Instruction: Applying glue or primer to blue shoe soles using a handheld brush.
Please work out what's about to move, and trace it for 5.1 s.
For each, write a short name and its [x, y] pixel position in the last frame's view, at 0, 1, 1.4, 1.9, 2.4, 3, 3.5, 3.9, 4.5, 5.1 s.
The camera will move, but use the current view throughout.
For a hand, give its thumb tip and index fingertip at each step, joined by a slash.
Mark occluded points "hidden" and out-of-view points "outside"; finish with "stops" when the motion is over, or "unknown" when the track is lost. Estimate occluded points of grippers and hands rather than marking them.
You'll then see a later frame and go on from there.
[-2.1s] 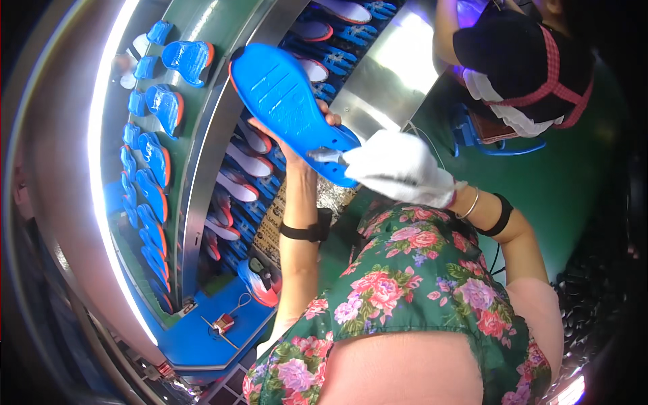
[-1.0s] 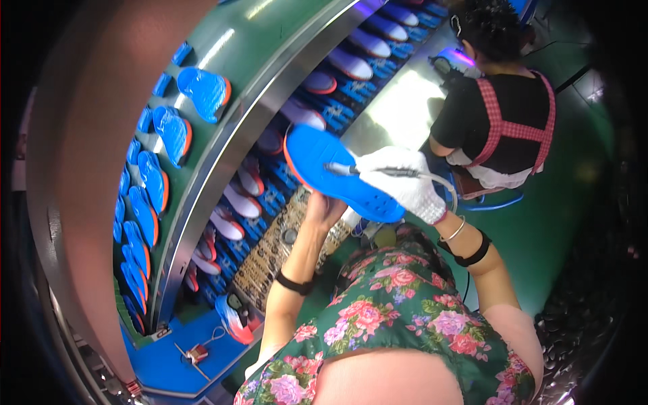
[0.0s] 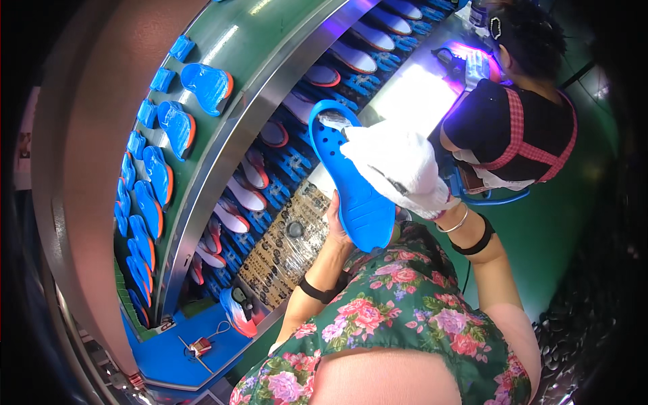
glue brush with tube: [349, 134] [349, 188] [342, 215] [354, 245] [355, 229] [348, 233] [357, 164] [407, 180] [382, 182] [375, 177]
blue shoe sole: [351, 180] [313, 163] [309, 158] [325, 155] [354, 160] [344, 156] [347, 175] [275, 116] [247, 56] [247, 56]
left hand: [323, 191]/[362, 170] [293, 176]/[340, 144] [285, 174]/[336, 144] [289, 177]/[352, 150] [313, 165]/[373, 158] [305, 159]/[359, 156] [314, 180]/[360, 174] [225, 159]/[289, 98] [238, 76]/[270, 59] [250, 60]/[260, 56]
right hand: [365, 166]/[353, 154] [359, 209]/[354, 198] [360, 235]/[354, 229] [369, 254]/[368, 249] [374, 246]/[368, 241] [364, 243]/[361, 239] [364, 188]/[357, 180] [421, 187]/[417, 178] [388, 183]/[386, 178] [380, 180]/[373, 175]

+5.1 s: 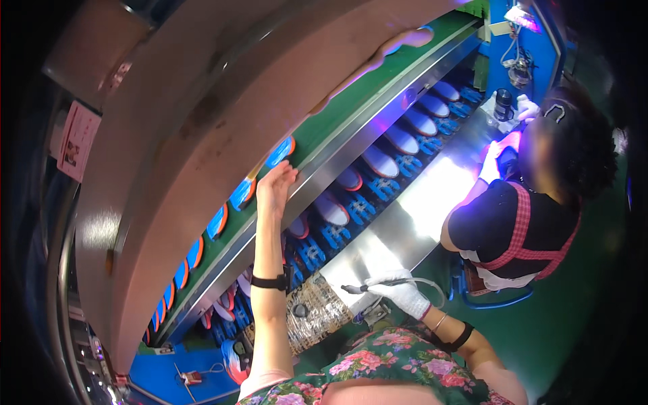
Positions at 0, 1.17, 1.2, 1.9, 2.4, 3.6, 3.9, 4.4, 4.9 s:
glue brush with tube: [370, 287] [382, 270] [382, 269] [343, 251] [358, 256] [378, 272] [382, 268] [373, 282] [412, 277]
blue shoe sole: [280, 152] [272, 148] [268, 151] [307, 211] [333, 237] [342, 232] [342, 235] [338, 236] [284, 174]
left hand: [277, 167]/[287, 163] [251, 149]/[272, 150] [249, 147]/[269, 146] [283, 258]/[320, 214] [310, 283]/[347, 250] [317, 277]/[349, 230] [323, 282]/[357, 235] [318, 278]/[362, 237] [247, 199]/[297, 162]
right hand: [373, 290]/[369, 285] [387, 276]/[383, 268] [387, 276]/[384, 269] [365, 271]/[362, 262] [370, 283]/[363, 274] [387, 291]/[386, 287] [390, 289]/[388, 282] [384, 299]/[380, 295] [423, 280]/[420, 273]

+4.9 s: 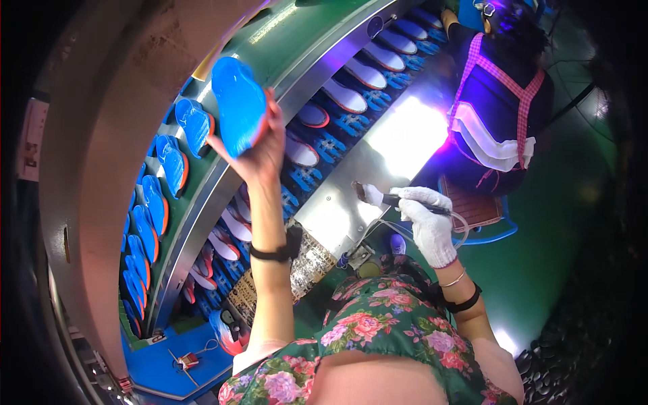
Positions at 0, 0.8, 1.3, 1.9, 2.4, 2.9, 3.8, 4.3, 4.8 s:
glue brush with tube: [393, 200] [370, 199] [371, 200] [352, 207] [364, 202] [311, 233] [307, 224] [314, 214] [308, 240]
blue shoe sole: [240, 106] [224, 87] stops
blue shoe sole: hidden outside outside outside [271, 154] [314, 241] [317, 227] [306, 216] [294, 204]
left hand: [202, 138]/[253, 91] [312, 26]/[331, 28] outside outside [269, 165]/[287, 145] [275, 229]/[305, 203] [287, 230]/[324, 213] [275, 223]/[309, 202] [261, 214]/[317, 200]
right hand: [405, 204]/[402, 195] [376, 202]/[373, 196] [373, 204]/[371, 197] [352, 210]/[349, 205] [366, 206]/[363, 196] [317, 244]/[314, 234] [325, 244]/[315, 239] [329, 234]/[322, 223] [326, 252]/[319, 246]

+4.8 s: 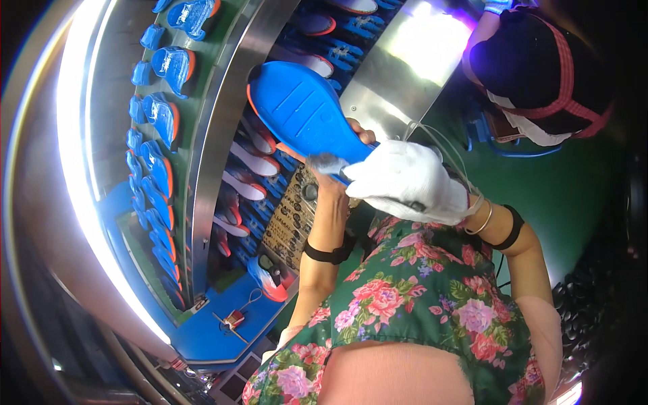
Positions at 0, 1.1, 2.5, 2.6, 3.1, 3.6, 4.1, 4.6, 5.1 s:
glue brush with tube: [344, 173] [368, 231] [380, 130] [372, 116] [347, 144] [360, 112] [360, 185] [358, 173] [366, 186]
blue shoe sole: [316, 127] [328, 136] [355, 121] [357, 121] [358, 128] [334, 114] [309, 103] [325, 81] [354, 75]
left hand: [276, 147]/[345, 116] [269, 128]/[348, 112] [317, 152]/[364, 120] [317, 152]/[367, 120] [335, 148]/[371, 121] [313, 133]/[353, 98] [279, 128]/[344, 76] [280, 114]/[367, 79] [292, 87]/[377, 69]
right hand: [371, 186]/[361, 180] [390, 243]/[378, 241] [398, 144]/[394, 134] [397, 140]/[389, 124] [377, 161]/[364, 151] [386, 143]/[374, 131] [382, 192]/[376, 188] [384, 194]/[368, 190] [395, 213]/[380, 210]

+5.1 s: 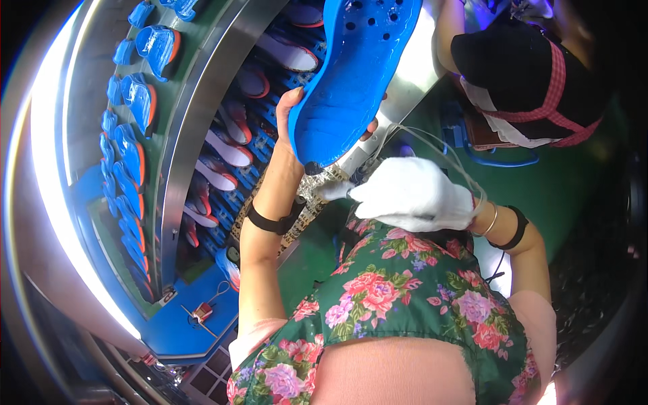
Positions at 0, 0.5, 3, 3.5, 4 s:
glue brush with tube: [350, 189] [354, 161] hidden hidden [403, 119]
blue shoe sole: [349, 76] [354, 62] outside stops
left hand: [286, 82]/[373, 73] [300, 68]/[373, 66] unknown
right hand: [378, 217]/[364, 214] [379, 171]/[374, 164] unknown

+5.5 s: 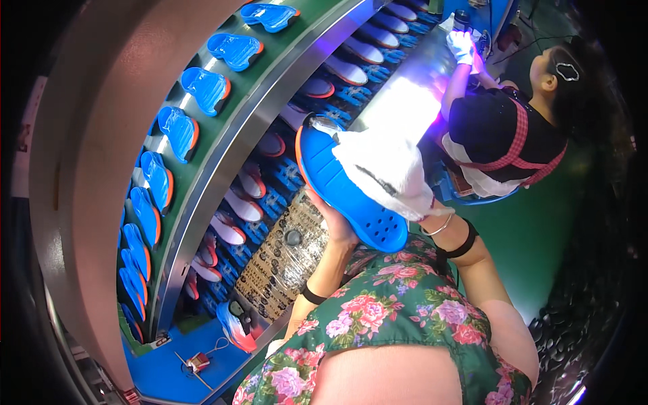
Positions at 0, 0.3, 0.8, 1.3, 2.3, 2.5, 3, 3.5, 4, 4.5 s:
glue brush with tube: [336, 136] [336, 148] [341, 164] [348, 174] [346, 207] [351, 219] [370, 154] [390, 150] [386, 115] [397, 121]
blue shoe sole: [346, 187] [341, 185] [330, 169] [313, 168] [336, 160] [351, 165] [346, 167] [359, 151] [373, 161] [353, 132]
left hand: [304, 188]/[334, 161] [301, 187]/[333, 163] [292, 178]/[332, 155] [273, 178]/[329, 148] [283, 137]/[349, 138] [308, 132]/[360, 150] [331, 161]/[348, 149] [321, 173]/[367, 149] [357, 166]/[377, 158] [332, 138]/[368, 124]
right hand: [352, 169]/[342, 155] [355, 176]/[348, 164] [361, 190]/[351, 183] [365, 201]/[357, 192] [365, 228]/[357, 221] [373, 233]/[364, 226] [380, 163]/[376, 153] [399, 161]/[398, 151] [399, 147]/[388, 133] [410, 142]/[408, 130]

